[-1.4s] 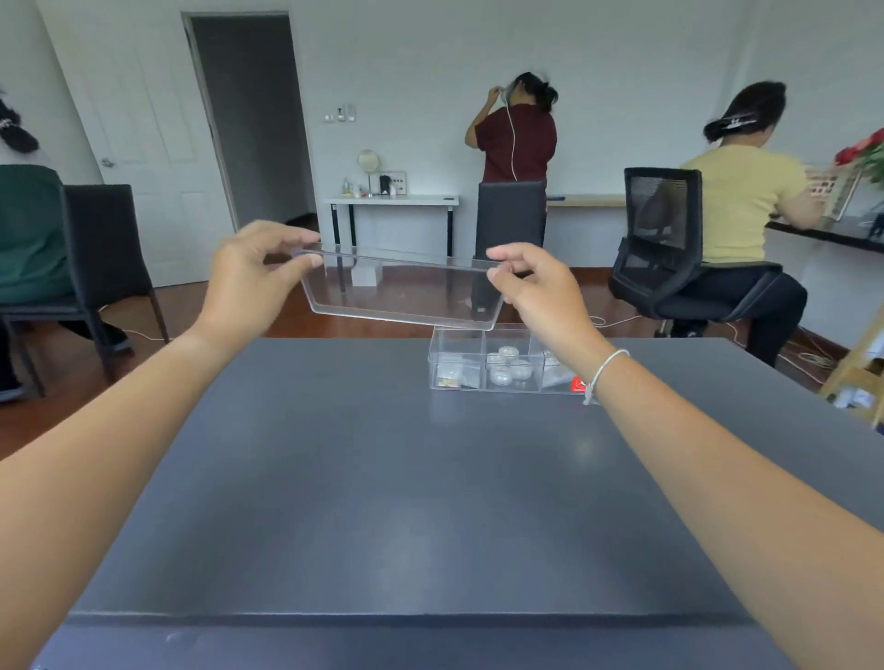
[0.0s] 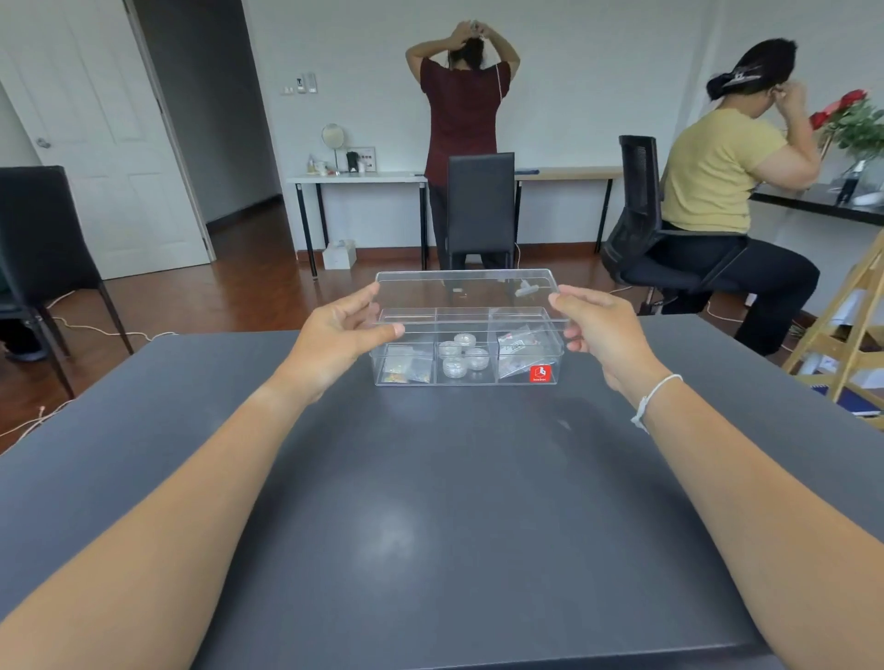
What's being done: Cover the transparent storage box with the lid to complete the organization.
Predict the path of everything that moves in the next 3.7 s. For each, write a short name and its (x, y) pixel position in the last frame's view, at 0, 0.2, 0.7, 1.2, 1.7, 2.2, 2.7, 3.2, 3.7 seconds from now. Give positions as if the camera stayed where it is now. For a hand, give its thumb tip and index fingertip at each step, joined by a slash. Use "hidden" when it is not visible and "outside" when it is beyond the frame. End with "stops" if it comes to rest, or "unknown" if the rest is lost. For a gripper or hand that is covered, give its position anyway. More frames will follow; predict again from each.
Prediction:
clear plastic lid: (467, 296) (464, 299) (465, 315) (463, 317) (464, 320) (459, 323) stops
left hand: (402, 331)/(381, 283) (398, 338)/(378, 274) (398, 338)/(372, 286) (396, 340)/(376, 295) (396, 339)/(382, 303) (391, 345)/(384, 315) (391, 358)/(388, 324) (390, 357)/(389, 326) (394, 353)/(389, 315)
right hand: (552, 292)/(555, 284) (539, 309)/(548, 291) (536, 332)/(547, 304) (536, 331)/(541, 301) (535, 336)/(543, 310) (533, 349)/(534, 312) (531, 353)/(538, 330) (532, 353)/(535, 322) (527, 347)/(533, 307)

